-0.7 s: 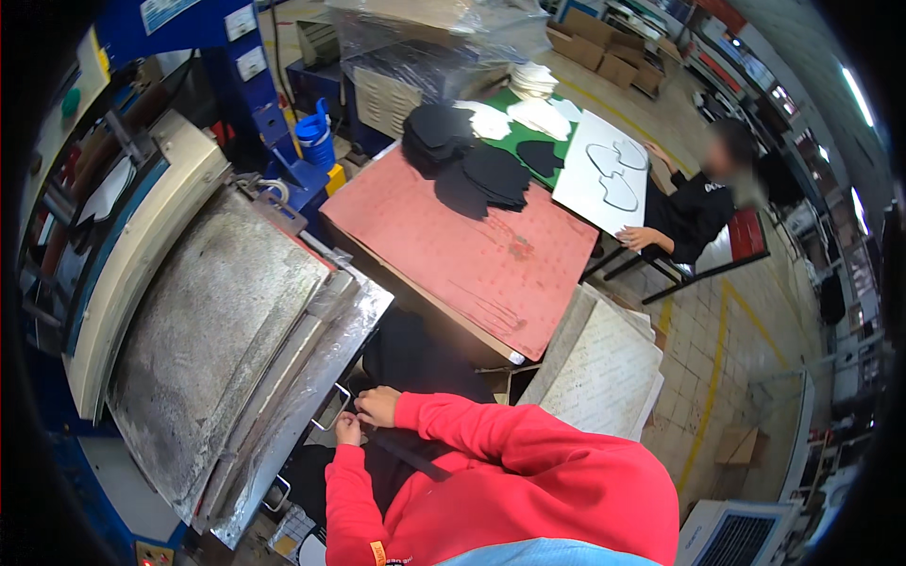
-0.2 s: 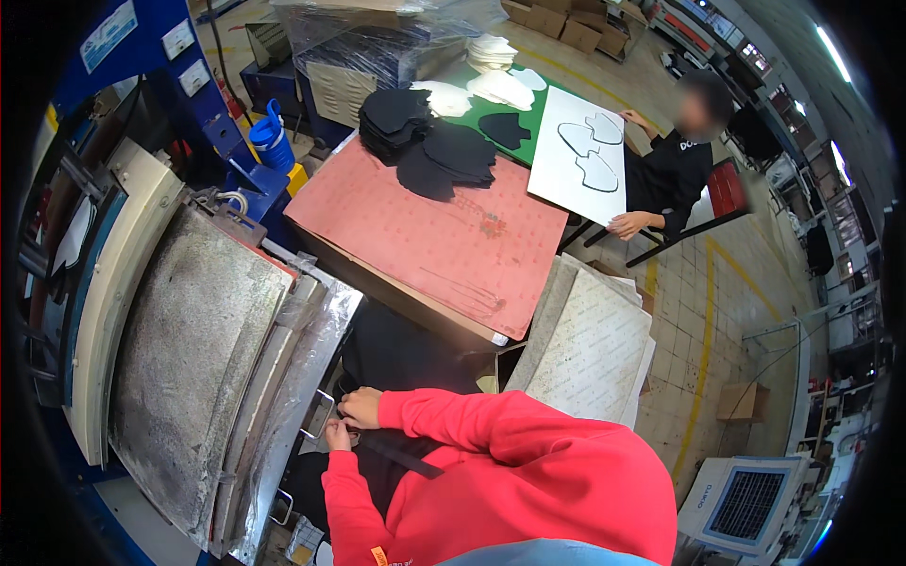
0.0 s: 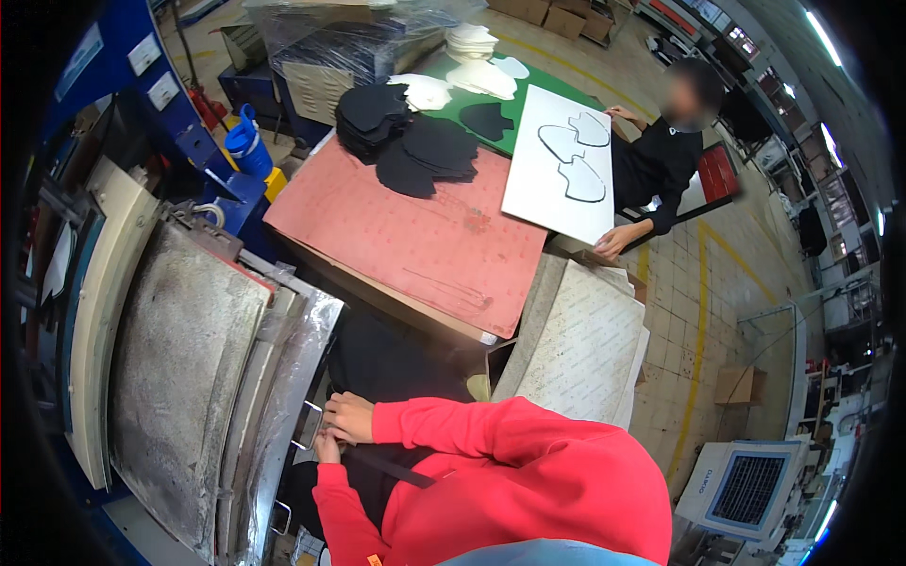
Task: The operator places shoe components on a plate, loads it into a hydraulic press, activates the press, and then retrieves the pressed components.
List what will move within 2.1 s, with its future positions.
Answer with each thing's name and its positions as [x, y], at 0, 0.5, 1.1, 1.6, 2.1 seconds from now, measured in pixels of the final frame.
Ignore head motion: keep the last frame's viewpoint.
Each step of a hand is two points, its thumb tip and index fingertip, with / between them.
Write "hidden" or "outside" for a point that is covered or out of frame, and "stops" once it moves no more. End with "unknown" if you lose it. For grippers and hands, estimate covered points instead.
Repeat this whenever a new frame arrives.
white sheet carrying three shoe components: [562, 163] [562, 163] [527, 194] [526, 189] [508, 200]
left hand: [329, 429]/[331, 430] [340, 401]/[338, 400] [390, 327]/[387, 318] [401, 331]/[399, 330] [394, 321]/[390, 316]
right hand: [337, 433]/[337, 422] [515, 306]/[516, 302] [562, 297]/[578, 295] [568, 296]/[575, 295] [559, 298]/[561, 303]

